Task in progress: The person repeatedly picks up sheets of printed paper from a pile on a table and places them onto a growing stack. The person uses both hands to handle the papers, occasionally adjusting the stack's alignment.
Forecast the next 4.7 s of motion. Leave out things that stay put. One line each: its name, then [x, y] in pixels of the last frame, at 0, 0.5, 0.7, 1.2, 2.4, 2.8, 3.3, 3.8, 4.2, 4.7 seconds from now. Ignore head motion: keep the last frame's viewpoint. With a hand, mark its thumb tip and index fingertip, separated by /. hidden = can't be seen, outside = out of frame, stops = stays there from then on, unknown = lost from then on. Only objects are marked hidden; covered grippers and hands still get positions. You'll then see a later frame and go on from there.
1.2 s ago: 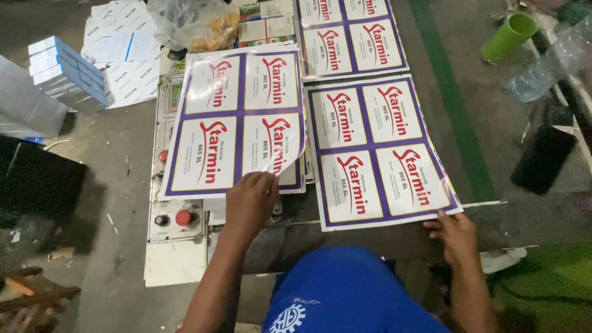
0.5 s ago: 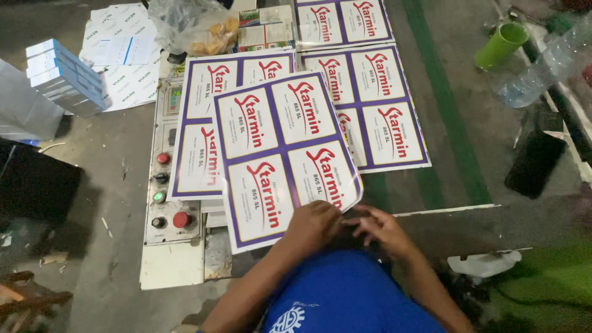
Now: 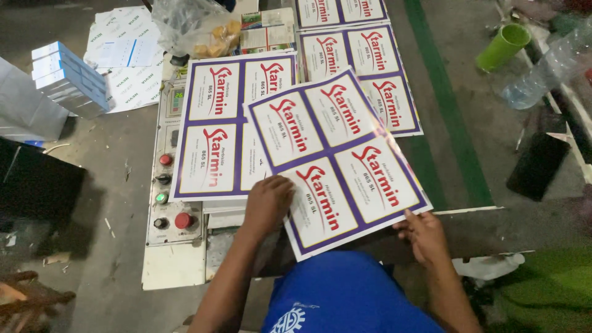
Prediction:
purple Starmin label sheet: [335, 157] [392, 161] [389, 162] [372, 136] [344, 5] stops
purple Starmin label sheet: [237, 124] [241, 123] [242, 121] [247, 131] [297, 153] [371, 150] [376, 150] [364, 114] [366, 84] [366, 84]
purple Starmin label sheet: hidden hidden hidden hidden [277, 161] [264, 144] [255, 125] [246, 144] [277, 170] [368, 169]
left hand: [294, 195]/[293, 187] [276, 191]/[275, 184] [263, 176]/[261, 174] [282, 189]/[279, 191] [340, 222]/[339, 207] [282, 194]/[272, 182] [275, 221]/[275, 199] [267, 201]/[265, 196] [326, 222]/[326, 212] [304, 197]/[299, 185]
right hand: [406, 212]/[402, 209] [454, 228]/[453, 221] [450, 231]/[447, 225] [424, 195]/[421, 191] [366, 208]/[359, 206] [430, 213]/[426, 210] [431, 214]/[428, 208] [415, 169]/[411, 169] [350, 218]/[342, 209] [402, 218]/[397, 212]

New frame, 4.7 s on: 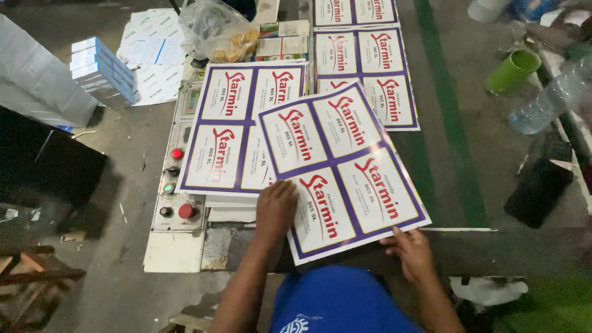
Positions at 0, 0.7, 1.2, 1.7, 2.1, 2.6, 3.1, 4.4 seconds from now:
purple Starmin label sheet: [339, 166] [403, 167] [374, 131] [328, 78] stops
purple Starmin label sheet: [246, 126] [254, 129] [243, 128] [272, 162] [319, 162] [374, 173] [366, 149] [357, 71]
purple Starmin label sheet: hidden hidden hidden [233, 124] [233, 124] [241, 121] [244, 122] [371, 167]
left hand: [298, 199]/[295, 187] [286, 189]/[282, 188] [261, 180]/[257, 176] [337, 217]/[333, 216] [294, 191]/[293, 186] [265, 190]/[263, 190] [251, 166]/[248, 166] [267, 201]/[263, 179]
right hand: [396, 231]/[392, 226] [418, 236]/[414, 230] [406, 193]/[401, 191] [326, 233]/[327, 222] [377, 229]/[374, 226] [427, 245]/[424, 241] [411, 208]/[408, 207] [422, 235]/[419, 231]

